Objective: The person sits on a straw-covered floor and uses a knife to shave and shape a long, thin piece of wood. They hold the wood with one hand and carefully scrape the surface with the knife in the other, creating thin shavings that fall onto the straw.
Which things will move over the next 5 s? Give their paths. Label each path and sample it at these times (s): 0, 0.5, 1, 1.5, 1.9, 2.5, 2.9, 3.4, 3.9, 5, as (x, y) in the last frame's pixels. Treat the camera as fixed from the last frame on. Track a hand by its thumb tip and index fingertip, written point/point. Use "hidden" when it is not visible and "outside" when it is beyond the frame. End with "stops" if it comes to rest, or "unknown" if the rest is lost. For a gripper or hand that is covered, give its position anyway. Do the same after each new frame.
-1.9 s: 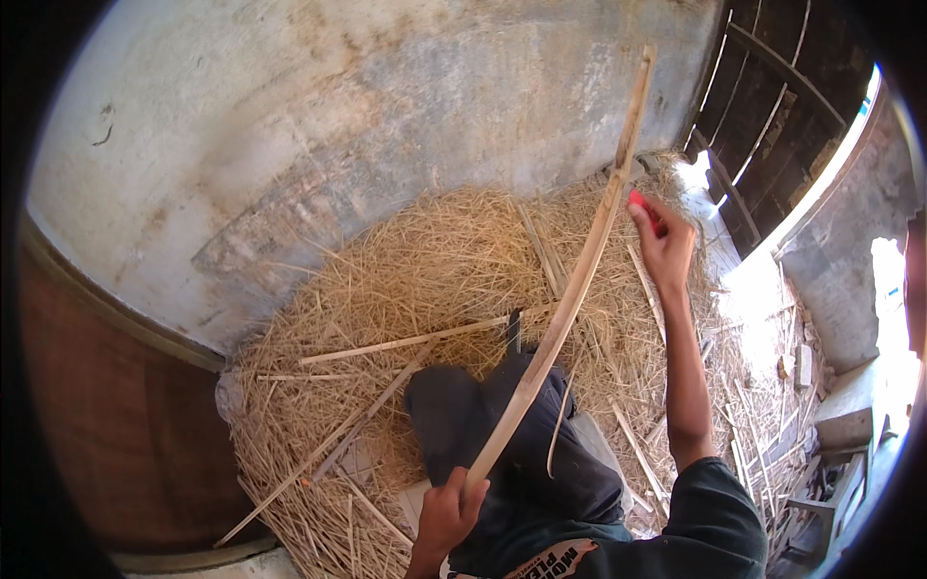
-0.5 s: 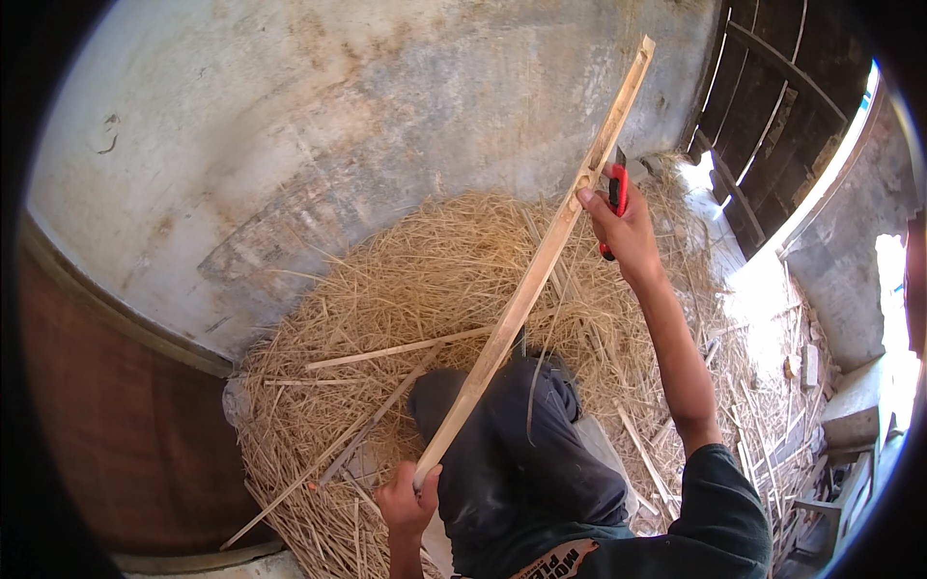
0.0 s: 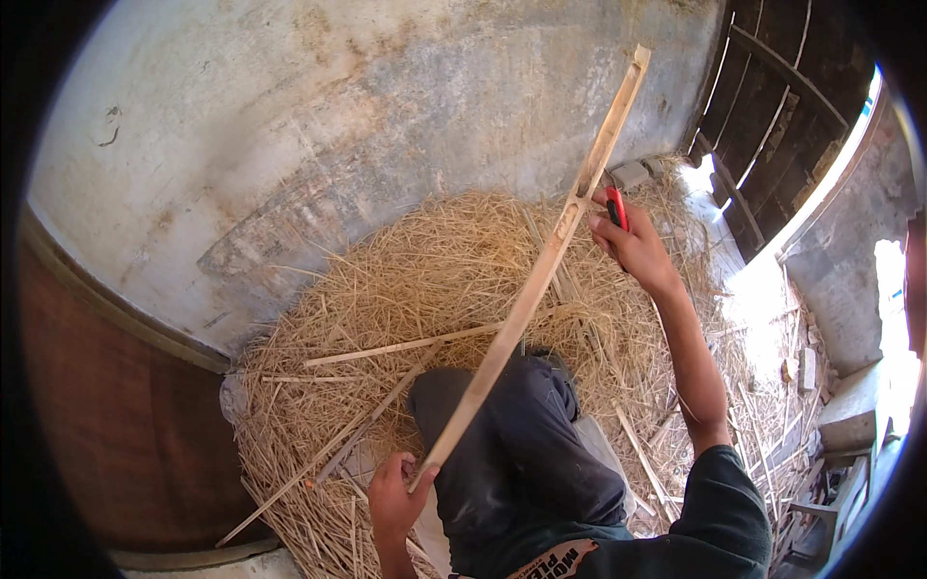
long split bamboo strip: (542, 278) (530, 285) (456, 283) (488, 348) (389, 336) (522, 311) (514, 303) (518, 302) (520, 328) (512, 314)
red utility knife: (617, 210) (594, 240) (635, 248) (694, 215) (740, 242) (593, 334) (540, 360) (532, 367) (566, 306) (568, 378)
thin bamboo shaving: (559, 294) (611, 299) (656, 303) (694, 307) hidden hidden hidden hidden hidden hidden
left hand: (435, 469)/(408, 462) (524, 372)/(489, 331) (442, 392)/(420, 353) (428, 439)/(422, 398) (377, 448)/(358, 415) (483, 434)/(474, 399) (485, 429)/(475, 401) (488, 425)/(482, 403) (492, 441)/(488, 423) (486, 432)/(472, 415)
right hand: (591, 217)/(589, 198) (569, 246)/(563, 218) (618, 252)/(601, 220) (685, 216)/(676, 203) (727, 245)/(735, 236) (578, 344)/(582, 316) (533, 376)/(533, 344) (530, 378)/(528, 350) (556, 319)/(562, 294) (542, 395)/(534, 378)

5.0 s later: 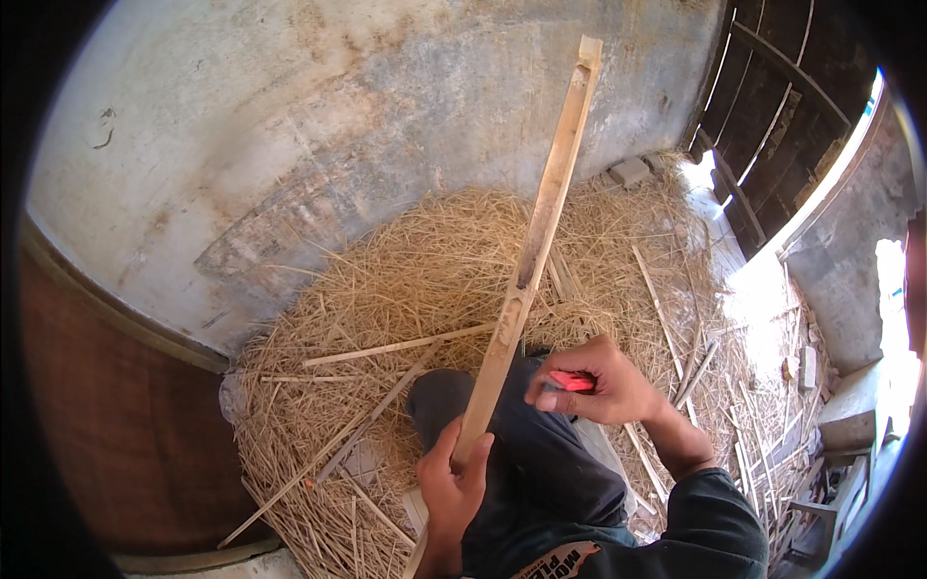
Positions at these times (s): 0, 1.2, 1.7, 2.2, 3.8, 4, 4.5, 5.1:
long split bamboo strip: (513, 316) (493, 333) (511, 328) (515, 330) (395, 348) (392, 344) (376, 371) (311, 318)
red utility knife: (571, 382) (631, 274) (580, 330) (575, 323) (542, 306) (539, 399) (538, 417) (538, 417)
left hand: (487, 435)/(473, 418) (463, 444)/(453, 424) (479, 451)/(481, 431) (482, 454)/(488, 433) (397, 435)/(383, 417) (391, 429)/(377, 413) (375, 390)/(358, 387) (361, 331)/(366, 331)
right hand: (544, 399)/(536, 382) (600, 298)/(588, 294) (555, 339)/(555, 310) (548, 331)/(549, 302) (547, 320)/(546, 319) (525, 396)/(522, 397) (511, 396)/(507, 379) (508, 388)/(510, 384)

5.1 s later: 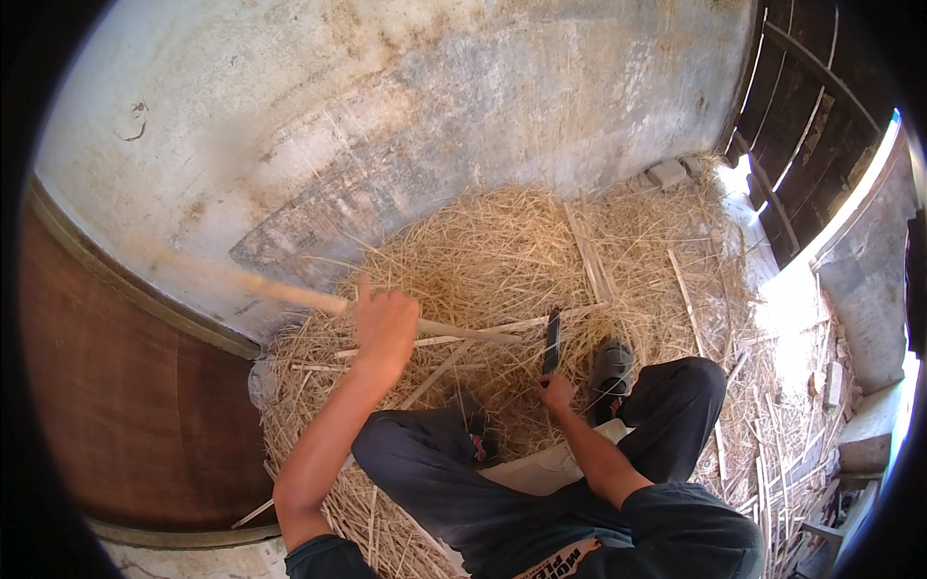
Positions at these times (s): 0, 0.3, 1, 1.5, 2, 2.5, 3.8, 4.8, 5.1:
long split bamboo strip: (348, 308) (386, 256) (448, 223) (429, 218) (430, 223) (429, 222) (331, 404) (324, 390) (361, 396)
large black knife: (550, 347) (567, 339) (539, 327) (529, 319) (550, 278) (520, 288) (524, 283) (597, 281) (527, 370)
left hand: (397, 323)/(402, 323) (422, 293)/(429, 289) (483, 272)/(501, 266) (452, 215)/(454, 229) (428, 230)/(452, 268) (425, 232)/(453, 270) (175, 539)/(232, 495) (173, 505)/(226, 478) (203, 507)/(270, 474)
right hand: (539, 387)/(542, 383) (559, 361)/(565, 358) (528, 352)/(523, 361) (531, 352)/(529, 355) (540, 348)/(536, 355) (523, 354)/(520, 359) (533, 319)/(539, 322) (601, 296)/(587, 305) (524, 370)/(531, 369)

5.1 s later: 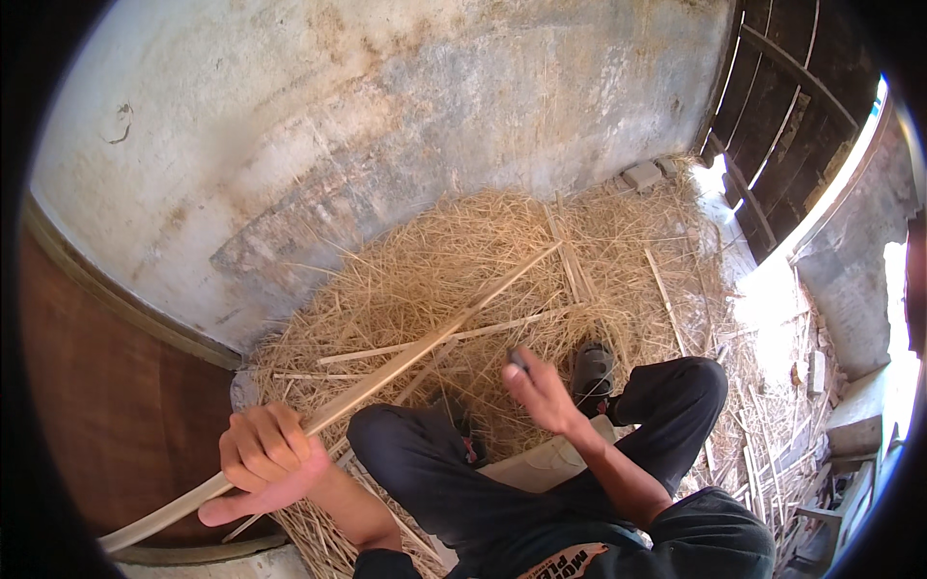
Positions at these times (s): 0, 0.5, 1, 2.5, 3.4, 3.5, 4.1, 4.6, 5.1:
long split bamboo strip: (348, 398) (347, 411) (348, 251) (359, 244) (362, 244) (364, 241) (357, 243) stops
large black knife: (514, 358) (498, 296) (483, 320) (466, 304) (518, 278) (480, 322) (490, 302) (475, 277) (472, 280)
left hand: (195, 519)/(260, 482) (248, 526)/(306, 466) (353, 250)/(383, 283) (373, 251)/(400, 285) (373, 246)/(400, 281) (374, 245)/(400, 280) (372, 236)/(392, 271) stops
right hand: (505, 368)/(512, 368) (520, 336)/(521, 358) (505, 347)/(498, 374) (488, 335)/(484, 366) (501, 324)/(493, 345) (490, 337)/(488, 360) (504, 321)/(497, 345) (495, 305)/(490, 334) (492, 316)/(484, 344)

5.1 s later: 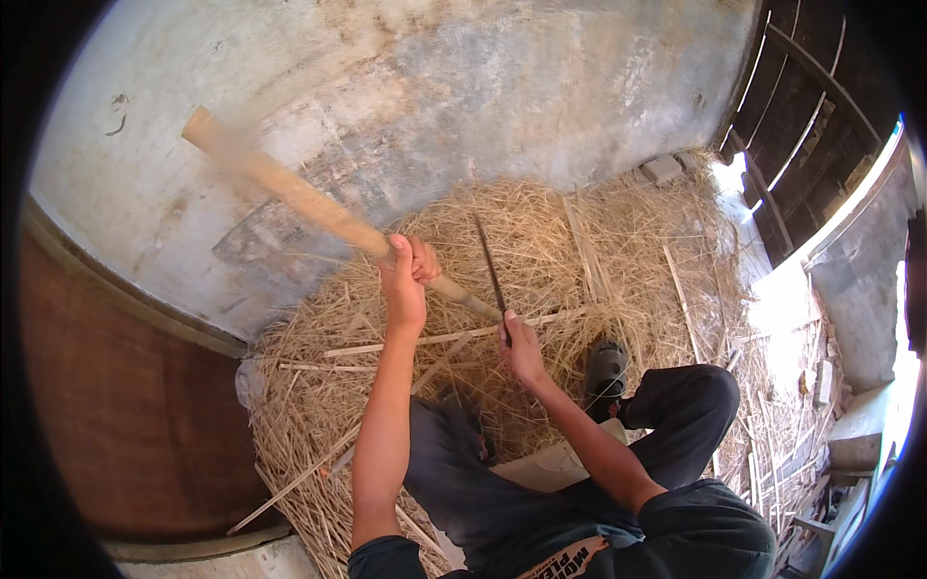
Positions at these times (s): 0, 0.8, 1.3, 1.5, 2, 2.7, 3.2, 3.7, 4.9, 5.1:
long split bamboo strip: (369, 242) (374, 254) (373, 265) (371, 260) (370, 250) (375, 254) (376, 276) (374, 253) (371, 233) (371, 234)
large black knife: (492, 275) (538, 266) (495, 295) (546, 265) (521, 320) (489, 315) (501, 292) (521, 285) (495, 300) (495, 297)
left hand: (389, 233)/(409, 272) (426, 266)/(418, 297) (451, 283)/(425, 305) (449, 281)/(423, 304) (429, 260)/(426, 259) (427, 277)/(428, 242) (435, 297)/(453, 268) (428, 268)/(410, 255) (294, 196)/(361, 185) (298, 202)/(357, 219)
right hand: (512, 314)/(503, 343) (539, 312)/(524, 340) (519, 331)/(515, 355) (529, 326)/(518, 347) (529, 356)/(522, 376) (507, 336)/(504, 357) (517, 326)/(512, 351) (525, 326)/(520, 343) (515, 335)/(516, 353) (518, 330)/(517, 349)

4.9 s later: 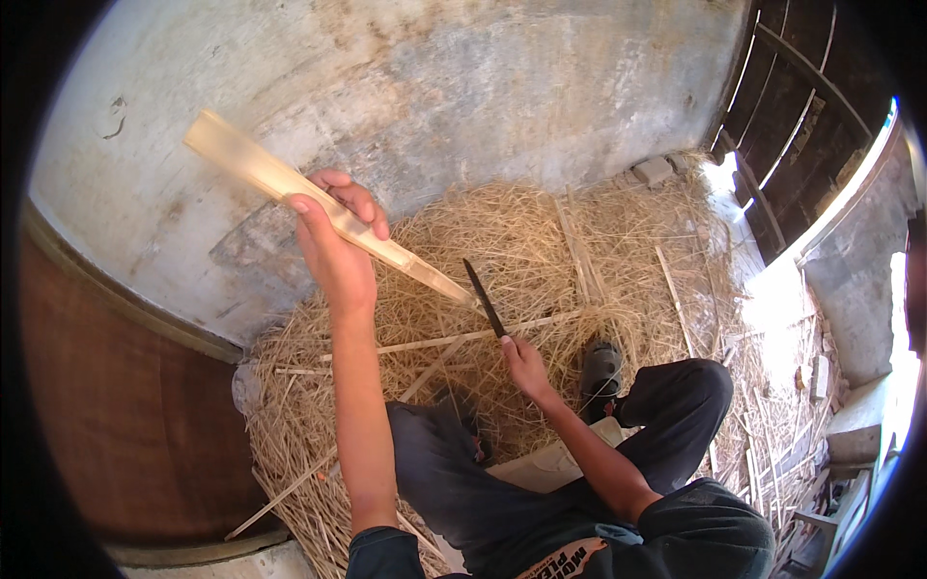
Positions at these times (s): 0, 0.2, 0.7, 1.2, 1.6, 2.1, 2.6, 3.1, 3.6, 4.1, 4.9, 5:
long split bamboo strip: (362, 236) (362, 238) (358, 240) (356, 242) (363, 239) (404, 198) (449, 178) (471, 203) (452, 195) (472, 201) (459, 199) (428, 189)
large black knife: (485, 303) (485, 300) (499, 306) (509, 264) (507, 339) (511, 272) (488, 226) (496, 226) (484, 232) (487, 223) (478, 236) (488, 276)
left hand: (288, 201)/(352, 190) (291, 206)/(348, 223) (287, 220)/(344, 241) (285, 221)/(345, 241) (288, 221)/(348, 242) (330, 108)/(369, 87) (393, 1)/(426, 5) (429, 12)/(456, 20) (396, 23)/(430, 30) (415, 19)/(450, 30) (396, 25)/(425, 34) (352, 28)/(383, 33)
right hand: (506, 336)/(508, 355) (509, 331)/(509, 350) (519, 333)/(511, 353) (518, 308)/(506, 330) (512, 364)/(512, 377) (521, 318)/(512, 345) (519, 277)/(496, 310) (529, 279)/(516, 316) (510, 291)/(503, 322) (501, 278)/(501, 300) (492, 285)/(497, 300) (504, 312)/(508, 331)

